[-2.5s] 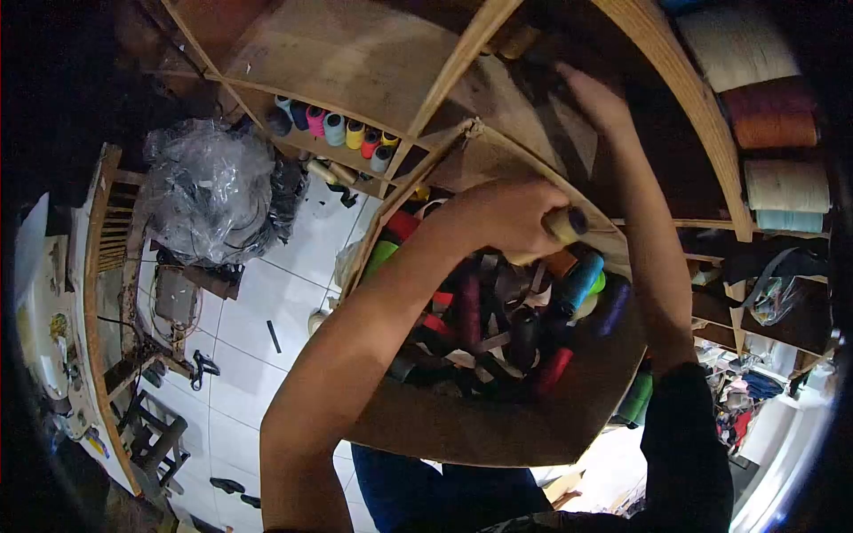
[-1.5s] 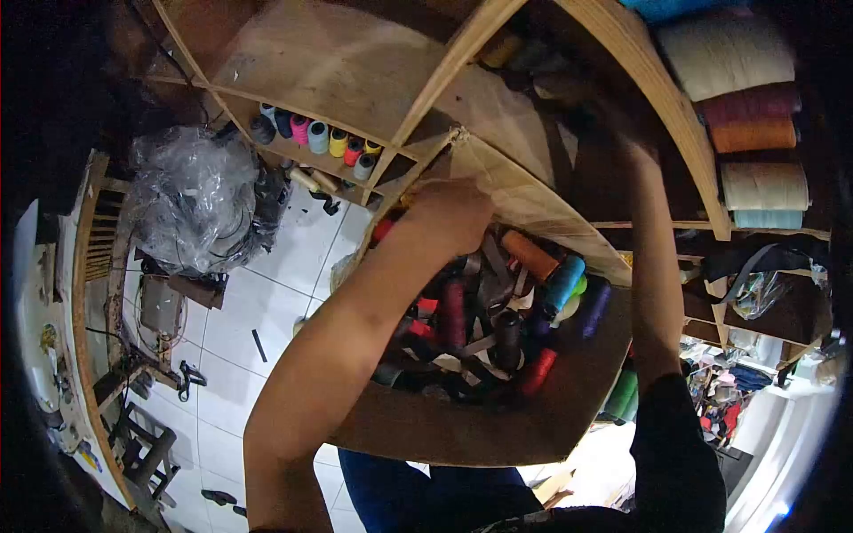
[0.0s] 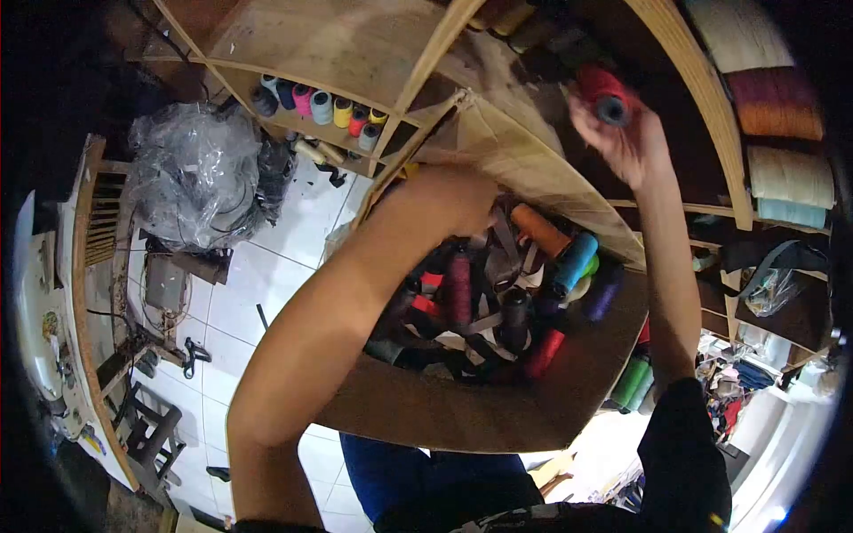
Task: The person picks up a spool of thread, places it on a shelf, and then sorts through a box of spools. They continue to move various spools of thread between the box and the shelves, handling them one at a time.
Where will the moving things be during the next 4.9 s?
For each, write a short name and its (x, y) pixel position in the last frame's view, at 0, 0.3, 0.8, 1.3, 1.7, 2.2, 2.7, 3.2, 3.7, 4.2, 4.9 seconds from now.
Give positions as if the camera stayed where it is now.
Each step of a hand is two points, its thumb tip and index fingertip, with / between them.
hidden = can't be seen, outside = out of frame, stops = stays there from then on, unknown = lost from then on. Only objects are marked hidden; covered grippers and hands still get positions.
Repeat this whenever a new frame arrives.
dark red thread spool: (604, 93) (551, 67) (557, 65) (551, 51) stops
yellow thread spool: hidden (394, 257) (428, 239) (476, 216) (525, 193) (600, 72) (577, 64) stops
orange thread spool: (538, 229) (538, 229) (538, 229) (538, 229) (538, 229) (538, 229) (526, 216) (603, 223) (614, 214) (606, 197) (608, 205)
left hand: (494, 223)/(462, 209) (437, 270)/(432, 259) (477, 203)/(480, 193) (476, 177)/(477, 165) (525, 158)/(533, 147) (537, 111)/(538, 72) (555, 252)/(566, 241) (607, 251)/(611, 210) (624, 243)/(624, 174) (614, 227)/(613, 155) (615, 231)/(618, 163)
right hand: (622, 77)/(585, 72) (563, 51)/(553, 58) (568, 42)/(581, 34) (563, 39)/(578, 31) (590, 65)/(584, 65) (642, 97)/(635, 88) (579, 58)/(604, 42) (598, 62)/(609, 50) (610, 81)/(603, 72) (592, 58)/(597, 48) (595, 85)/(606, 72)

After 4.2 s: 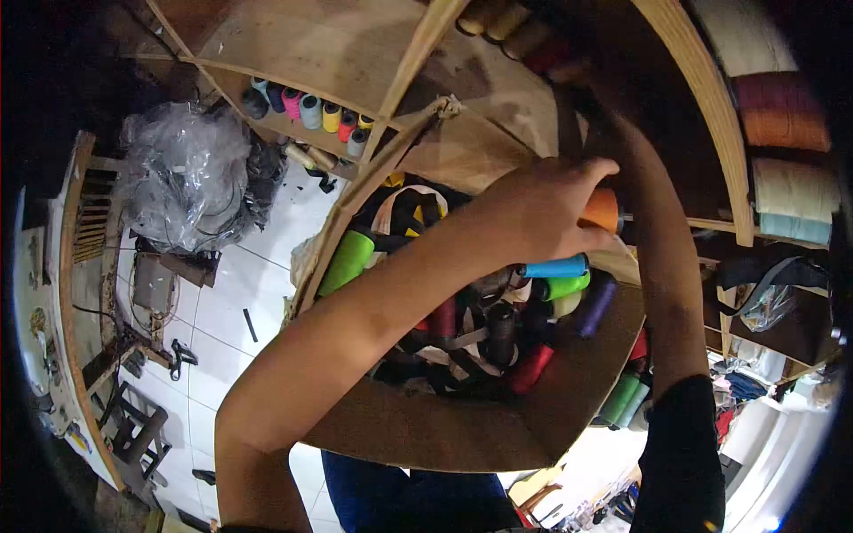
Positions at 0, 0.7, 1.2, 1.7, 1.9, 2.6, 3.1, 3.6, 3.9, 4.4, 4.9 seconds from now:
orange thread spool: (598, 211) (601, 219) (623, 210) (618, 136) (603, 109) hidden hidden (582, 85) stops
light blue thread spool: (554, 266) (554, 266) (554, 266) (554, 266) (567, 267) (632, 228) (639, 208) (610, 132) (603, 100) (594, 95) (594, 95)
bright green thread spool: (566, 284) (566, 284) (566, 284) (566, 284) (566, 284) (566, 284) (566, 284) (576, 279) (561, 317) (570, 292) (590, 305)
left hand: (607, 243)/(608, 165) (608, 247)/(612, 174) (628, 205)/(605, 153) (585, 275)/(592, 211) (530, 282)/(548, 253) (634, 232)/(616, 188) (606, 215)/(584, 184) (548, 296)/(552, 276) (612, 279)/(599, 267) (627, 233)/(600, 220) (640, 232)/(624, 225)
right hand: (588, 64)/(594, 54) (591, 92)/(603, 79) (654, 216)/(640, 180) (654, 124)/(670, 117) (622, 87)/(638, 79) (621, 105)/(627, 94) (668, 170)/(659, 164) (627, 111)/(640, 99) (619, 98)/(633, 94) (609, 101)/(625, 103) (643, 284)/(613, 230)

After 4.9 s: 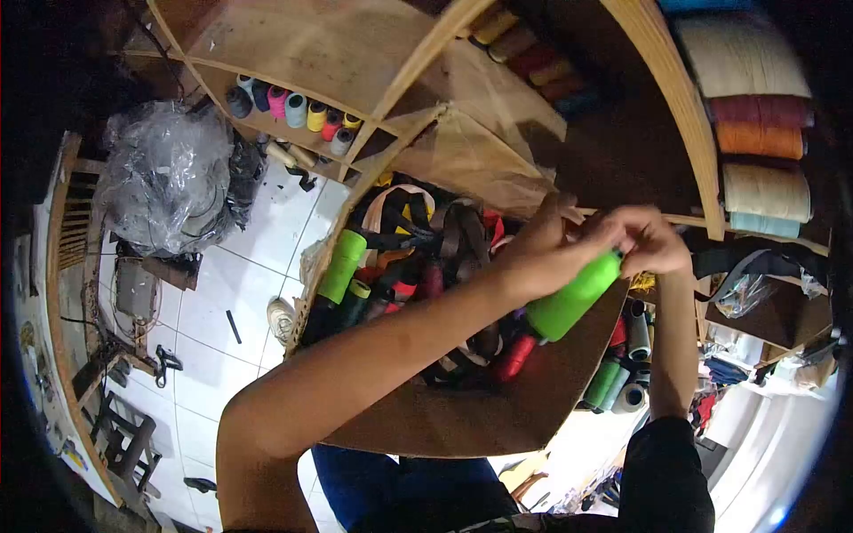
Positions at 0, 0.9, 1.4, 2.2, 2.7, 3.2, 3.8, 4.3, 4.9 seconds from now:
bright green thread spool: (574, 294) (575, 118) stops
red thread spool: hidden (543, 253) (547, 254) hidden hidden hidden hidden (566, 108) (566, 108)
indigo thread spool: (579, 301) (579, 301) (579, 301) hidden hidden (628, 245) (595, 127) (545, 90) (548, 93)
cream thread spool: (548, 293) (548, 293) (548, 293) (548, 293) (548, 293) (548, 293) (557, 287) (570, 276) (532, 249)
left hand: (620, 230)/(604, 222) (535, 265)/(535, 241) (554, 257)/(542, 233) (629, 102)/(626, 65) (615, 83)/(611, 56) (629, 119)/(629, 113) (540, 300)/(544, 276) (585, 291)/(565, 237) (561, 214)/(532, 184)
right hand: (621, 275)/(594, 227) (624, 94)/(607, 85) (587, 105)/(595, 101) (577, 288)/(581, 264) (566, 307)/(575, 285) (645, 266)/(655, 244) (609, 149)/(627, 142) (552, 71)/(562, 54) (575, 245)/(547, 172)

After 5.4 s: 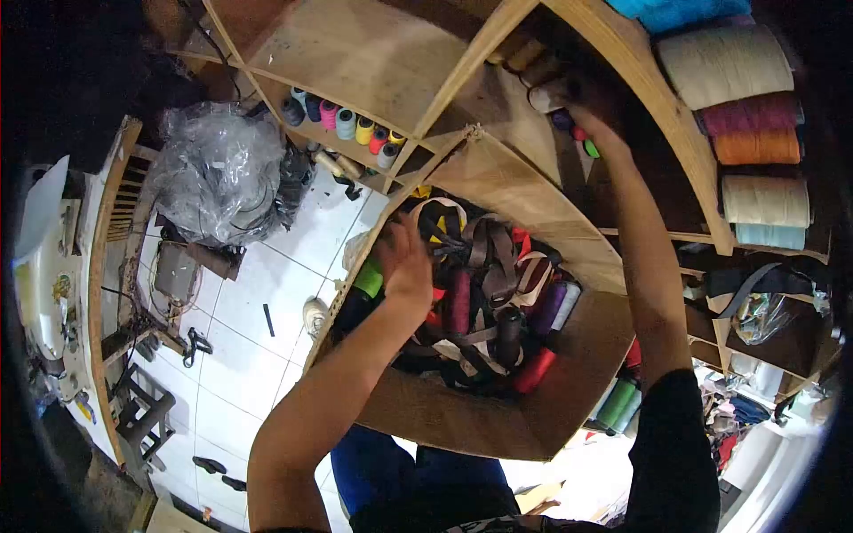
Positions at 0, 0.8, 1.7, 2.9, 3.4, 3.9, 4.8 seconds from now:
lime green thread spool: (369, 277) (506, 256) (562, 202) (525, 83) stops
maroon thread spool: (458, 301) (458, 301) hidden (484, 250) (518, 202) (499, 72) (497, 82)
dark green thread spool: (378, 306) (378, 306) (378, 306) (378, 306) (378, 306) (410, 280) (487, 220)
left hand: (414, 261)/(403, 237) (524, 285)/(507, 176) (482, 295)/(459, 291) (485, 275)/(461, 245) (504, 244)/(493, 181) (422, 288)/(405, 278) (493, 235)/(486, 215)
right hand: (556, 91)/(569, 71) (503, 286)/(512, 230) (587, 201)/(560, 191) (533, 62)/(544, 46) (543, 186)/(531, 155) (516, 64)/(527, 53) (496, 260)/(487, 200)

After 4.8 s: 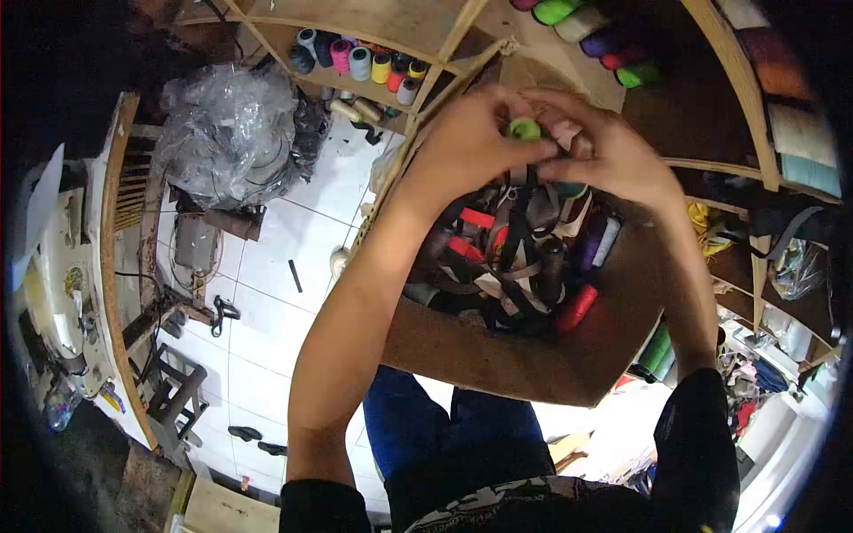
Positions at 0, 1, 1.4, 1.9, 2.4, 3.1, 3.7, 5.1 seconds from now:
dark green thread spool: (528, 139) outside outside outside outside hidden hidden hidden
dark brown thread spool: hidden (517, 157) (525, 167) (527, 143) (588, 60) (526, 11) hidden outside
purple thread spool: (590, 241) (590, 241) (590, 241) (590, 241) (590, 241) (590, 241) (590, 241) (518, 220)
left hand: (543, 145)/(532, 125) (517, 218)/(514, 182) (531, 198)/(531, 149) (542, 164)/(537, 110) (554, 120)/(521, 65) (548, 149)/(537, 109) (533, 161)/(534, 140) (569, 194)/(561, 186)
right hand: (548, 173)/(531, 109) outside outside outside (590, 86)/(584, 45) (502, 6)/(517, 6) (653, 68)/(627, 71) (590, 228)/(605, 217)

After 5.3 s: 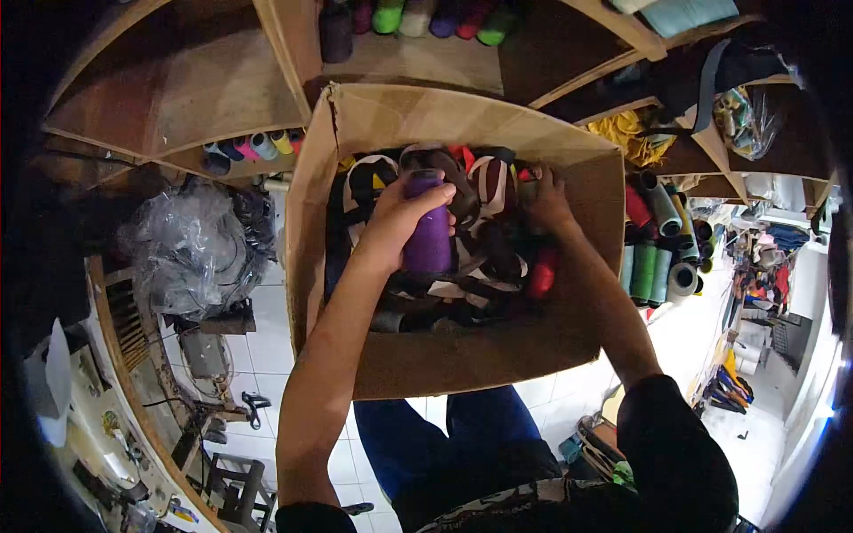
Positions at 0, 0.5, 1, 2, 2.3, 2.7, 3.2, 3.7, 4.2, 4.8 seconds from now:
purple thread spool: (426, 224) (420, 220) (414, 213) (404, 203) (384, 37) (321, 92) (324, 84) stops
pale grey thread spool: hidden (526, 145) (334, 61) (335, 52) stops
bright red thread spool: (541, 273) (541, 273) (541, 273) (541, 273) (541, 273) (541, 273) (541, 273) (536, 295) (455, 248) (391, 206)
black-brown thread spool: (500, 252) (500, 252) (500, 252) (500, 252) (500, 252) (500, 252) (500, 252) (500, 252) (509, 239) (524, 219)
left hand: (449, 190)/(443, 177) (444, 184)/(434, 169) (433, 172)/(421, 156) (444, 197)/(354, 116) (446, 199)/(401, 127) (445, 204)/(399, 122) (430, 173)/(414, 141) (411, 175)/(406, 161) (484, 267)/(487, 225) (443, 192)/(427, 169)
right hand: (520, 193)/(541, 165) (533, 173)/(540, 130) (319, 63)/(354, 22) (397, 173)/(400, 145) (416, 1)/(425, 2) (313, 86)/(326, 52) (370, 61)/(395, 55) (532, 273)/(543, 253) (526, 234)/(526, 200) (519, 242)/(531, 218)

